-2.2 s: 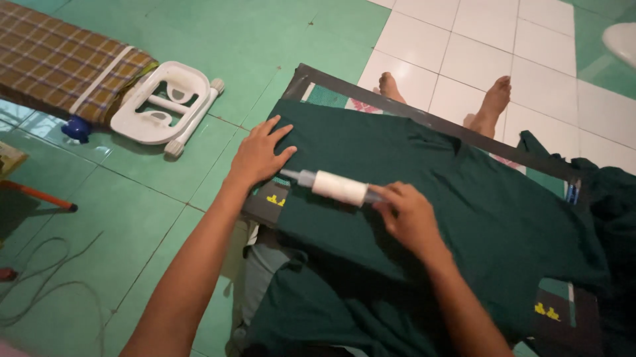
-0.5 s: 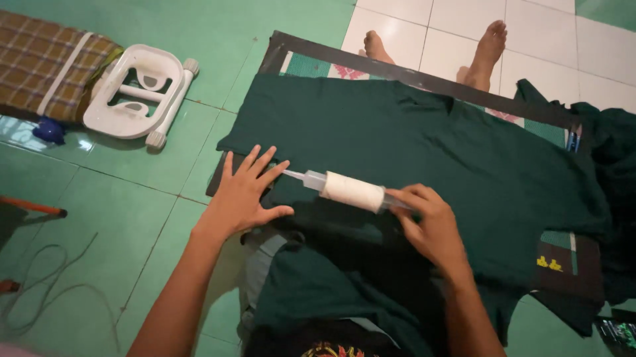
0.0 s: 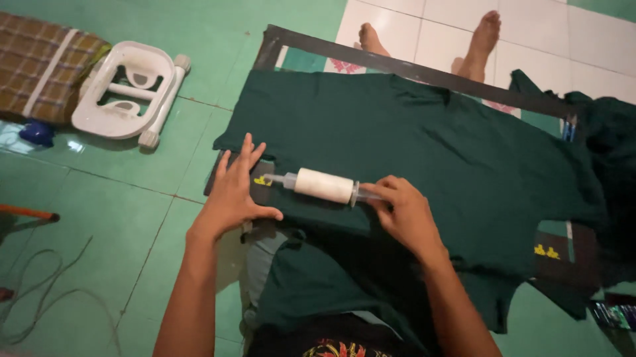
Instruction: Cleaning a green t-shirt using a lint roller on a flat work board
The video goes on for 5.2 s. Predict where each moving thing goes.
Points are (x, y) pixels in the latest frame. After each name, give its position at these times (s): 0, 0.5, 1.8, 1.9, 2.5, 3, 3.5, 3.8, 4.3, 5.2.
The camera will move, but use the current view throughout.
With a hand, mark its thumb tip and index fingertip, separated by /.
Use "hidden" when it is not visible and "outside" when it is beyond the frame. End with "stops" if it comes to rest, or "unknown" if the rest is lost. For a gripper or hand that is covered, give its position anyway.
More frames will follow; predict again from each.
white lint roller with syringe handle: (325, 186) (358, 191) (374, 178) (370, 186) (386, 183) (404, 115) (440, 65) (460, 128) (452, 134) (505, 115)
left hand: (287, 222)/(252, 137) (288, 213)/(268, 143) (296, 186)/(305, 160) (296, 185)/(305, 160) (312, 189)/(305, 160) (317, 190)/(308, 159) (385, 178)/(386, 133) (395, 126)/(385, 95) (386, 116)/(378, 95) (404, 139)/(380, 95)
right hand: (373, 202)/(364, 192) (407, 215)/(399, 200) (418, 209)/(411, 194) (416, 218)/(408, 203) (442, 209)/(433, 195) (449, 140)/(443, 126) (464, 99)/(463, 83) (497, 148)/(489, 132) (489, 154)/(482, 138) (537, 136)/(533, 121)

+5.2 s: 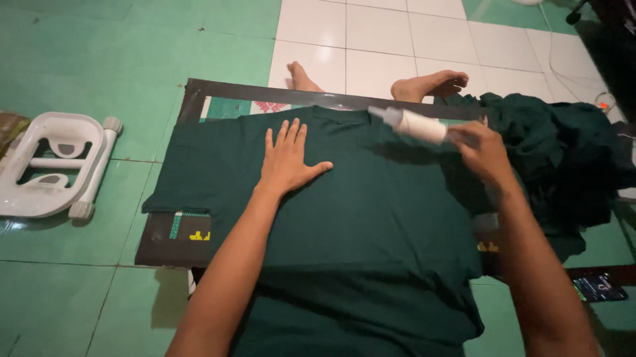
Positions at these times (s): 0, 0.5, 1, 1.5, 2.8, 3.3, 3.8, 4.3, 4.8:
white lint roller with syringe handle: (421, 127) (417, 127) (421, 112) (399, 112) (384, 247) (407, 266) (480, 227) (467, 243) (467, 246)
left hand: (332, 166)/(304, 128) (331, 166)/(303, 128) (327, 157)/(301, 126) (325, 154)/(299, 126) (317, 158)/(319, 140) (401, 223)/(407, 204) (349, 257)/(341, 202) (248, 280)/(245, 227) (221, 279)/(225, 231)
right hand: (452, 142)/(446, 129) (452, 145)/(442, 132) (451, 133)/(442, 118) (430, 126)/(423, 115) (435, 256)/(424, 241) (454, 269)/(446, 255) (472, 265)/(485, 258) (468, 283)/(474, 250) (467, 286)/(475, 251)

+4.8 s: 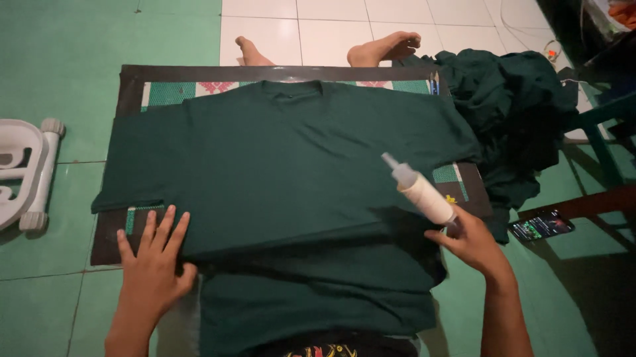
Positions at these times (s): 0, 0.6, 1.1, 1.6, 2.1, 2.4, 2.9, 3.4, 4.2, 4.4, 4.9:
white lint roller with syringe handle: (427, 199) (399, 152) (436, 124) (339, 147) (374, 94) (382, 75) (365, 66) (428, 129) (430, 123) (463, 87) (449, 88)
left hand: (190, 264)/(187, 215) (239, 230)/(217, 191) (240, 226)/(220, 190) (241, 227)/(219, 189) (241, 226)/(219, 188) (241, 226)/(219, 189) (242, 227)/(219, 192) (244, 212)/(216, 180) (226, 212)/(200, 173) stops
right hand: (429, 236)/(435, 203) (419, 180)/(424, 171) (450, 152)/(458, 144) (366, 163)/(368, 156) (393, 117)/(399, 111) (402, 99)/(403, 92) (395, 96)/(396, 86) (413, 168)/(431, 165) (445, 154)/(452, 144) (467, 119)/(473, 118) (454, 109)/(457, 107)

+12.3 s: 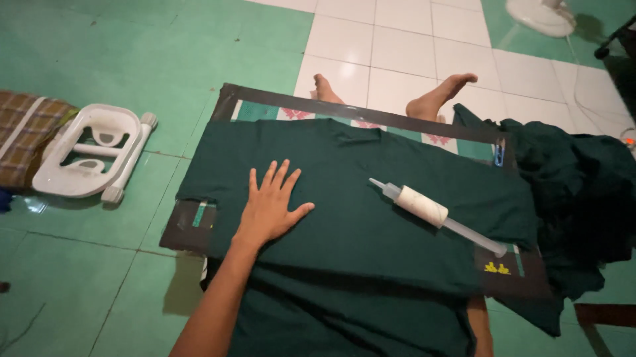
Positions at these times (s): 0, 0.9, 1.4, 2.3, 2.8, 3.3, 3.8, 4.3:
white lint roller with syringe handle: (422, 206) (422, 208) (459, 193) (561, 212) (503, 215) (555, 205) (485, 182) (536, 175)
left hand: (313, 206)/(298, 172) (307, 207)/(295, 173) (304, 207)/(295, 174) (471, 242)/(466, 190) (469, 244)/(453, 181) (471, 231)/(456, 183) (468, 236)/(448, 177) (471, 202)/(470, 146)

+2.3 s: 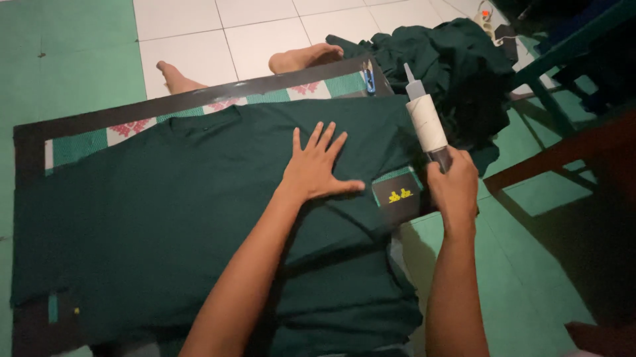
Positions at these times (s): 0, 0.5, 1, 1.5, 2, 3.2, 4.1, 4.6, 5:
white lint roller with syringe handle: (427, 124) (383, 148) (418, 121) (358, 121) (387, 100) (379, 135) (339, 178) stops
left hand: (363, 190)/(343, 137) (362, 193)/(329, 134) (359, 179)/(332, 134) (359, 185)/(322, 131) (347, 150)/(316, 95) (374, 171)/(374, 158) (268, 93)/(264, 93) (270, 99)/(265, 90) (265, 109)/(259, 102)
right hand: (429, 161)/(439, 148) (399, 182)/(409, 177) (426, 164)/(434, 155) (379, 154)/(384, 142) (415, 135)/(418, 119) (366, 183)/(357, 178) (364, 195)/(354, 204) (363, 201)/(351, 195) (363, 198)/(351, 190)

